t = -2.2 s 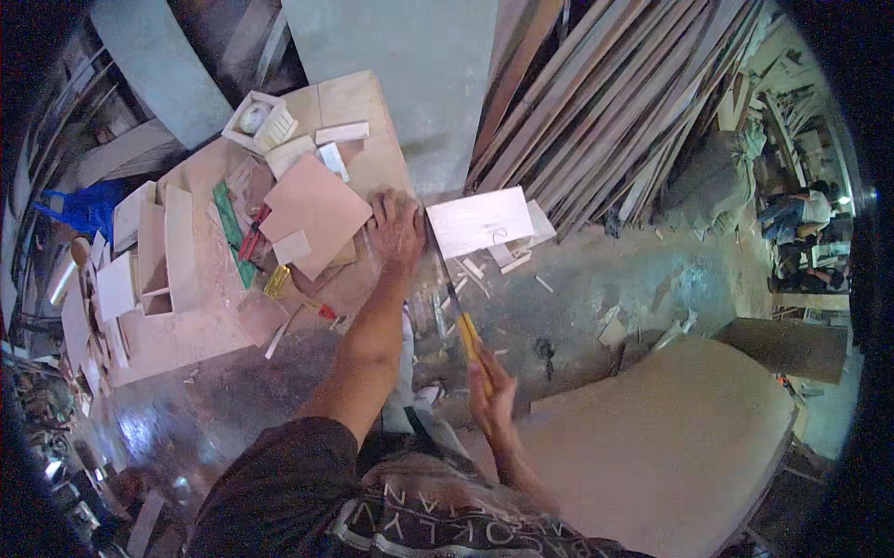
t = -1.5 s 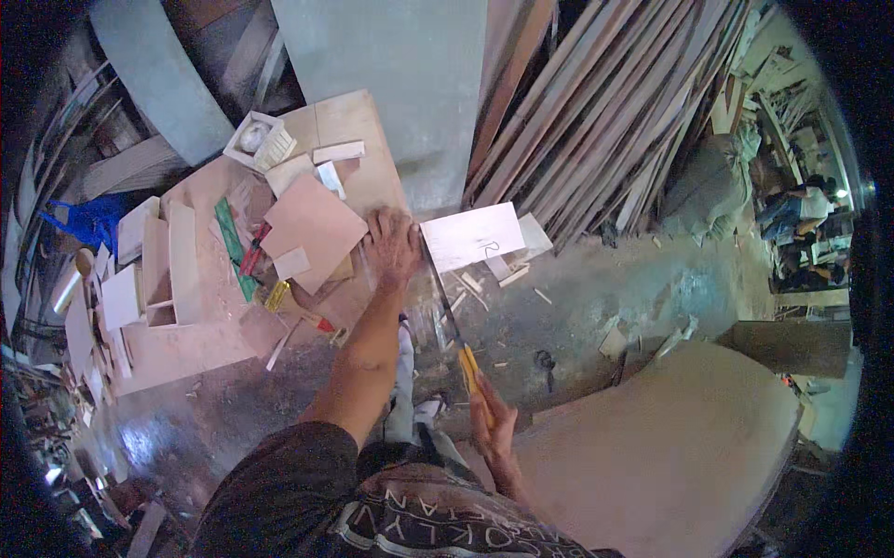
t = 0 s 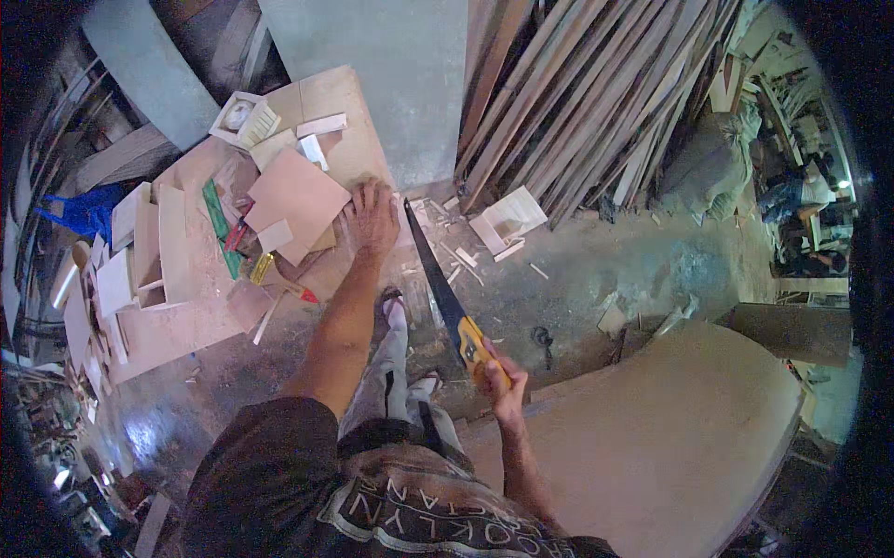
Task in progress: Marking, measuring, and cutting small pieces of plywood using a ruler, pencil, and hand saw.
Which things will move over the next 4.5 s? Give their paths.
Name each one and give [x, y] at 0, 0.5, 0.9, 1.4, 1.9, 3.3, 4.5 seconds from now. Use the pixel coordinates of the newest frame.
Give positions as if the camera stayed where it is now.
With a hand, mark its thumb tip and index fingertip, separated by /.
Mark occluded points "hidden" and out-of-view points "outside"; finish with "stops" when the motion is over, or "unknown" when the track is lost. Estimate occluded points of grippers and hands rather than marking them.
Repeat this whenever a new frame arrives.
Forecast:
hand saw with yellow handle: [455, 315] [483, 341] [495, 277] [390, 154] [360, 167] [295, 187] [295, 187]
small plywood panel: [393, 209] [401, 222] [407, 229] [412, 277] [323, 351] [192, 391] [243, 316]
left hand: [393, 205]/[387, 189] [392, 207]/[385, 189] [415, 247]/[397, 208] [426, 286]/[412, 254] [293, 349]/[291, 341] [180, 381]/[182, 374] [160, 346]/[164, 342]
right hand: [492, 364]/[490, 344] [521, 393]/[518, 374] [531, 334]/[536, 308] [419, 216]/[413, 191] [379, 240]/[356, 208] [216, 330]/[207, 298] [245, 301]/[252, 292]

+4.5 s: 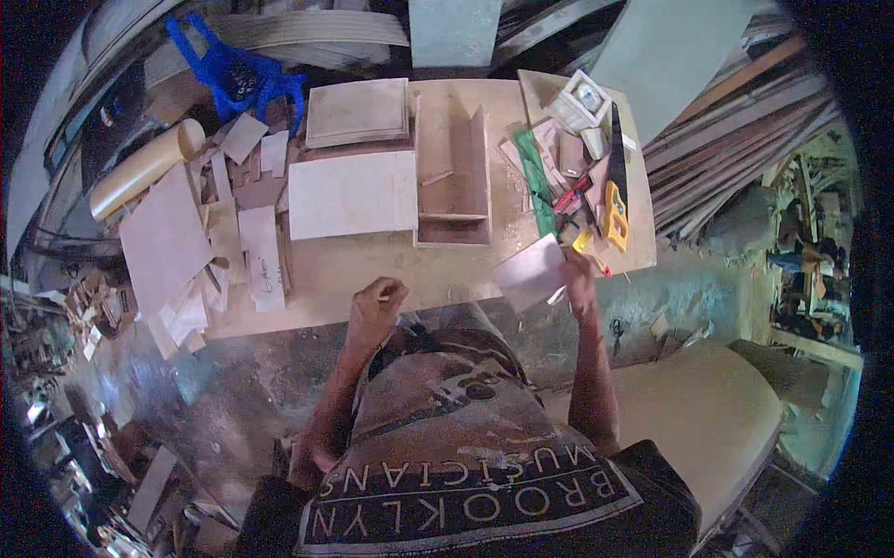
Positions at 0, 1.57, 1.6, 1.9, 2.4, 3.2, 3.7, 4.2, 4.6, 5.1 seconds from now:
small plywood panel: [531, 272] [463, 237] [463, 237] [462, 238] [460, 239] [466, 242] [462, 250] stops
left hand: [407, 295]/[402, 289] [435, 247]/[418, 229] [436, 248]/[418, 227] [437, 249]/[417, 230] [436, 251]/[420, 232] [443, 258]/[414, 228] [429, 258]/[424, 236] [429, 265]/[418, 240] [439, 270]/[422, 237] [440, 273]/[424, 239]
right hand: [552, 259]/[547, 252] [504, 241]/[503, 234] [504, 240]/[503, 235] [503, 237]/[504, 245] [502, 235]/[503, 244] [507, 242]/[509, 230] [496, 249]/[493, 232] [508, 247]/[504, 223] [500, 257]/[493, 225] [501, 258]/[493, 227]

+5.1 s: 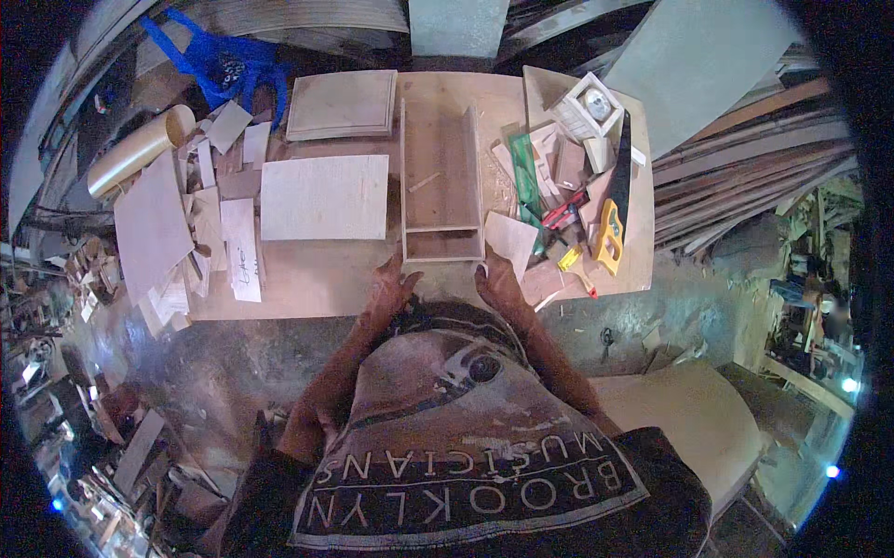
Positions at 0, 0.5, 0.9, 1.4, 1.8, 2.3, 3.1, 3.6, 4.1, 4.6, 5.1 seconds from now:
brown rectangular block: [570, 163] [570, 163] [570, 163] [570, 163] [571, 158] [503, 215] [465, 233] [577, 187] [578, 179] stops
small pale wood block: [501, 158] [501, 158] [501, 158] [501, 158] [501, 158] [501, 158] [501, 158] [501, 158] [508, 152] [514, 146] [449, 234]
left hand: [418, 277]/[405, 240] [405, 280]/[389, 245] [376, 285]/[372, 269] [373, 288]/[376, 284] [366, 309]/[361, 297] [373, 290]/[370, 278] [385, 277]/[383, 265] [337, 307]/[333, 294] [347, 328]/[343, 318] [364, 313]/[358, 304] [363, 300]/[359, 284]
right hand: [482, 269]/[477, 236] [513, 250]/[509, 223] [562, 271]/[565, 271] [569, 212]/[571, 207] [552, 168]/[579, 152] [534, 214]/[537, 210] [492, 218]/[507, 215] [595, 187]/[595, 184] [489, 169]/[485, 154] [505, 155]/[508, 138] [468, 242]/[466, 212]

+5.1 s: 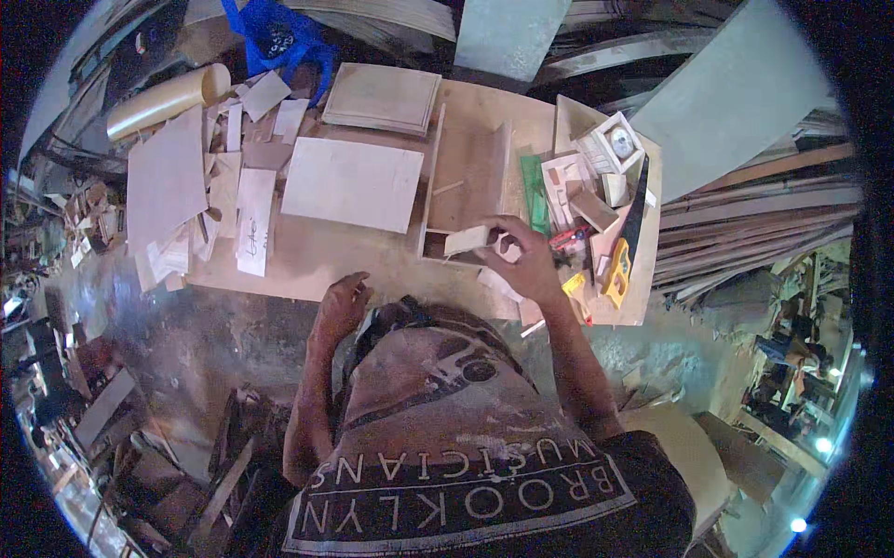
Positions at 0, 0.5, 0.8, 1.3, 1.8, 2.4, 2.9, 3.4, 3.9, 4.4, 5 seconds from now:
small pale wood block: [467, 240] [447, 243] [565, 199] [563, 177] hidden hidden hidden hidden hidden hidden hidden
small rectangular plywood scrap: [291, 119] [291, 119] [291, 119] [291, 119] [291, 119] [287, 138] [336, 205] [451, 244] stops
left hand: [368, 292]/[366, 276] [357, 290]/[356, 274] [345, 278]/[341, 274] [271, 201]/[270, 191] [293, 154]/[287, 113] [295, 157]/[270, 118] [352, 241]/[303, 171] [411, 276]/[410, 240] [423, 269]/[426, 234] [438, 267]/[438, 253] [440, 262]/[437, 256]
right hand: [485, 250]/[488, 221] [459, 259]/[461, 228] [546, 207]/[555, 190] [555, 184]/[567, 170] [552, 275]/[561, 267] [525, 256]/[533, 243] [370, 243]/[366, 209] [475, 240]/[479, 234] [461, 240]/[464, 230] [461, 243]/[463, 229] [449, 245]/[456, 229]

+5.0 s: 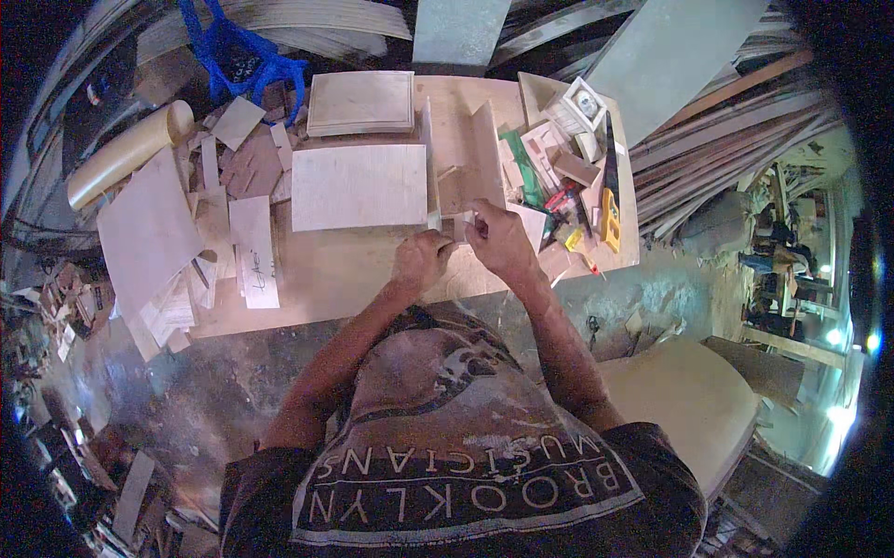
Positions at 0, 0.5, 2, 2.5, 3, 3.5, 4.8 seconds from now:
small rectangular plywood scrap: [465, 226] [464, 225] [527, 218] [537, 241] [514, 227] [522, 241] [547, 195]
left hand: [455, 248]/[449, 244] [452, 249]/[448, 242] [449, 253]/[450, 228] [436, 258]/[430, 234] [439, 259]/[426, 237] [432, 253]/[420, 242] [415, 278]/[403, 257]
right hand: [469, 227]/[471, 210] [470, 226]/[470, 208] [529, 226]/[538, 204] [551, 227]/[549, 212] [514, 233]/[514, 226] [535, 226]/[530, 227] [551, 196]/[557, 174]

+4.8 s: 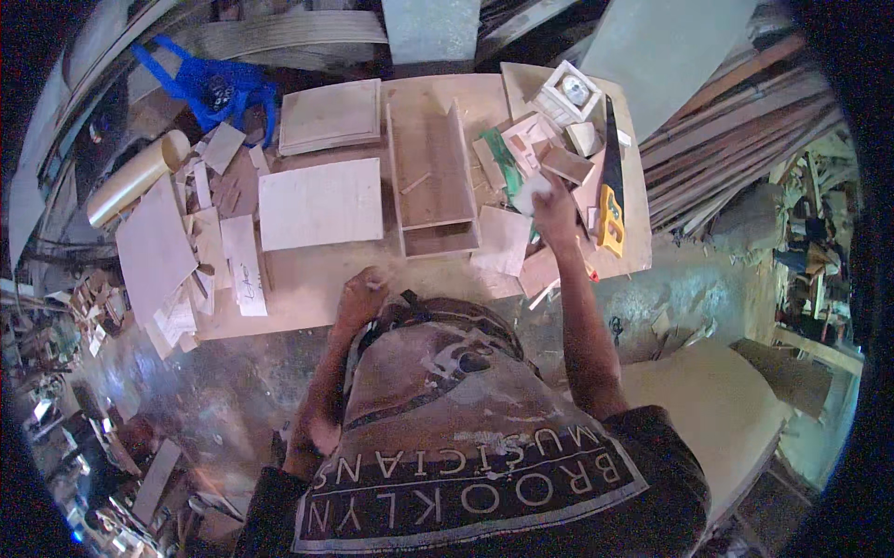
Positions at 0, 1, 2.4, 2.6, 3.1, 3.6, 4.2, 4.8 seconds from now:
square plywood panel: [500, 240] [547, 199] [409, 108] [416, 107] [419, 114] stops
small rectangular plywood scrap: [531, 194] hidden [512, 165] stops
left hand: [391, 288]/[381, 267] [397, 275]/[393, 272] [382, 114]/[376, 108] [385, 116]/[378, 110] [389, 121]/[379, 121] [374, 124]/[379, 122] [380, 120]/[376, 119] [384, 121]/[380, 123]
right hand: [535, 195]/[541, 169] [577, 214]/[573, 191] [446, 100]/[441, 99] [447, 102]/[442, 99] [458, 101]/[446, 104] [450, 100]/[443, 107] stops

